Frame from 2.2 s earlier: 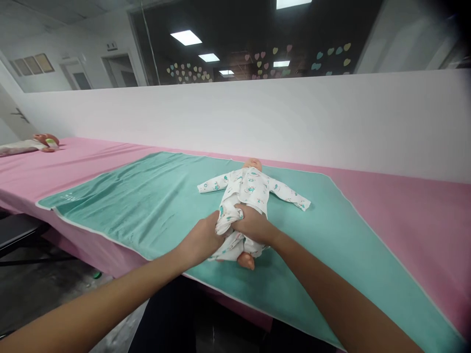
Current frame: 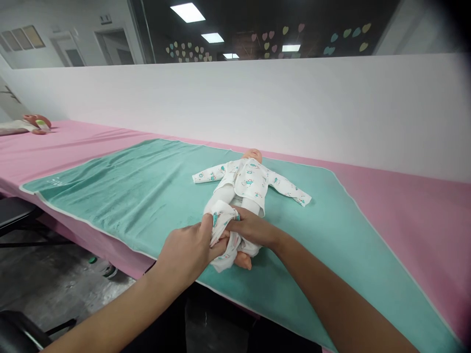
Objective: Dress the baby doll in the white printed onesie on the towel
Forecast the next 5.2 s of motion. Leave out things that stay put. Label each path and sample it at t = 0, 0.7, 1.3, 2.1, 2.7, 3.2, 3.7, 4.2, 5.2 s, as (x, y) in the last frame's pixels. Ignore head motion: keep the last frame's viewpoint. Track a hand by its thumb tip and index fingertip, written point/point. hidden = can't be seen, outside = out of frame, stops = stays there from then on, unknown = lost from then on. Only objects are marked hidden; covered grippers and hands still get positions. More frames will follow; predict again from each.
baby doll: (244, 198) (242, 197) (240, 188) (240, 188) (241, 184) (244, 187) stops
white printed baby pants: (227, 233) (222, 229) (231, 228) (231, 229) (234, 229) (228, 232) (237, 227) (236, 222) (239, 224)
white printed baby top: (247, 179) (247, 179) (247, 179) (238, 171) (243, 173) stops
left hand: (222, 236)/(209, 234) (207, 229)/(207, 213) (198, 209)/(205, 201) (195, 167)/(199, 174) (230, 186)/(234, 186) (231, 187)/(236, 185) (236, 195)/(239, 198) unknown
right hand: (221, 225)/(216, 222) (222, 234)/(218, 222) (248, 195)/(248, 208) (259, 185)/(259, 190) (252, 211)/(256, 217) (249, 226)/(256, 230) (249, 188)/(246, 175) (243, 183)/(242, 180) (250, 196)/(255, 197)

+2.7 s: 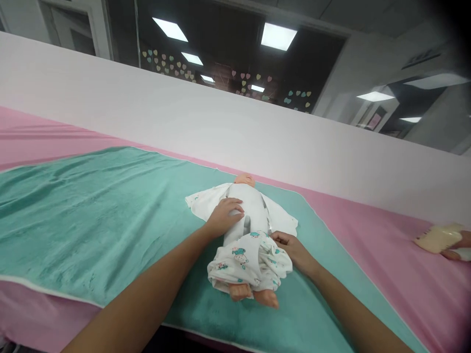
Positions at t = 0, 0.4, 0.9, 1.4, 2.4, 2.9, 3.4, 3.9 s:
white printed baby pants: (249, 263) (248, 268) (251, 259) (253, 254) (256, 256) (255, 258) (250, 255) (249, 251)
left hand: (243, 215)/(245, 214) (242, 216)/(246, 213) (253, 225)/(250, 227) unknown
right hand: (270, 242)/(271, 248) (274, 260)/(282, 264) (258, 216)/(255, 203) (257, 212)/(254, 209) (267, 226)/(269, 227) (272, 220)/(271, 225) (271, 234)/(271, 234) (271, 225)/(272, 224)

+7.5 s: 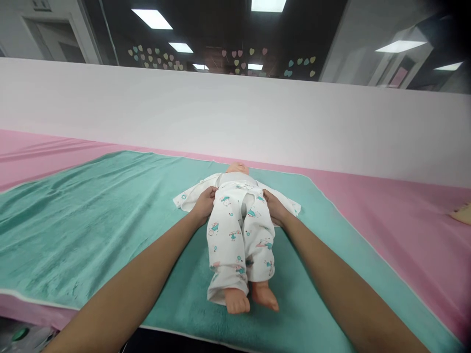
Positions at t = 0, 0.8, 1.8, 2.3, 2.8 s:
left hand: (224, 201)/(221, 196) (218, 196)/(222, 192) (219, 184)/(220, 189) (216, 190)/(217, 191) (214, 180)/(214, 183)
right hand: (255, 202)/(256, 198) (258, 195)/(257, 194) (251, 179)/(251, 185) (255, 185)/(254, 188) (255, 180)/(259, 186)

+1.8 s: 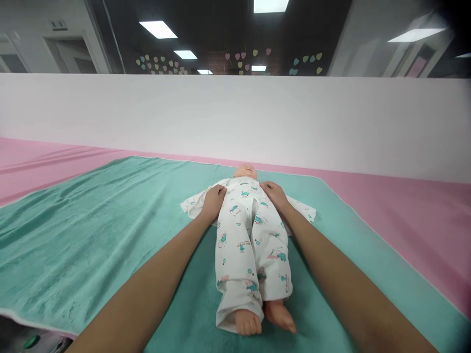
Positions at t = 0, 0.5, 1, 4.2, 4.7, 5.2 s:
white printed baby pants: (251, 245) (251, 244) (252, 240) (246, 240) (245, 229) (244, 231)
right hand: (261, 183)/(260, 190) (265, 190)/(264, 193) (265, 184)/(269, 190) (259, 198)/(254, 198) (263, 203)/(262, 206) unknown

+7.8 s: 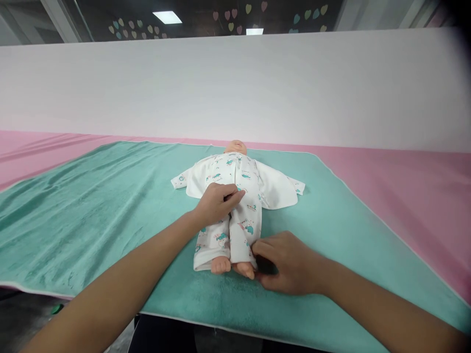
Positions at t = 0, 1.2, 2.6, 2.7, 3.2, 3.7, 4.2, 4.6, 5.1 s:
white printed baby pants: (232, 216) (231, 213) (243, 209) (244, 209) (243, 213) (245, 212) (242, 218) (237, 216) (242, 222)
left hand: (243, 192)/(228, 205) (243, 194)/(228, 204) (273, 277)/(263, 258) (278, 275)/(268, 262) (253, 265)/(256, 246) (252, 266)/(262, 257) (223, 297)/(237, 291) (206, 262)/(216, 248) (221, 283)/(234, 278)
right hand: (258, 272)/(263, 266) (256, 252)/(272, 261) (281, 274)/(282, 268) (285, 269)/(286, 264) (295, 294)/(289, 285) (293, 280)/(288, 274) (288, 283)/(286, 288) (281, 246)/(283, 274) (277, 247)/(273, 266)

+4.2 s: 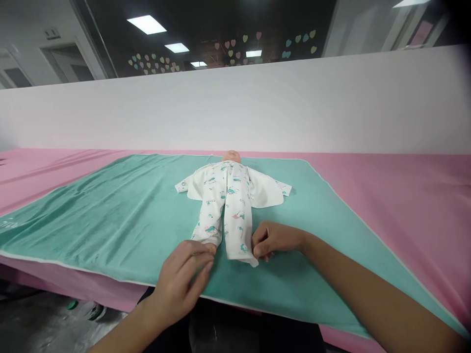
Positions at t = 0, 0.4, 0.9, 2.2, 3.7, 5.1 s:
white printed baby pants: (225, 210) (225, 210) (226, 212) (220, 224) stops
white printed baby top: (231, 177) (231, 177) (231, 177) (216, 170) (216, 176) (228, 182)
left hand: (207, 264)/(216, 260) (197, 244)/(205, 234) (206, 255)/(214, 250) (197, 179)/(197, 185) (204, 169)/(210, 175) (227, 158)/(228, 159)
right hand: (255, 255)/(256, 263) (252, 230)/(256, 253) (250, 231)/(249, 248) (230, 161)/(232, 161) (229, 179)/(231, 188) (232, 158)/(231, 161)

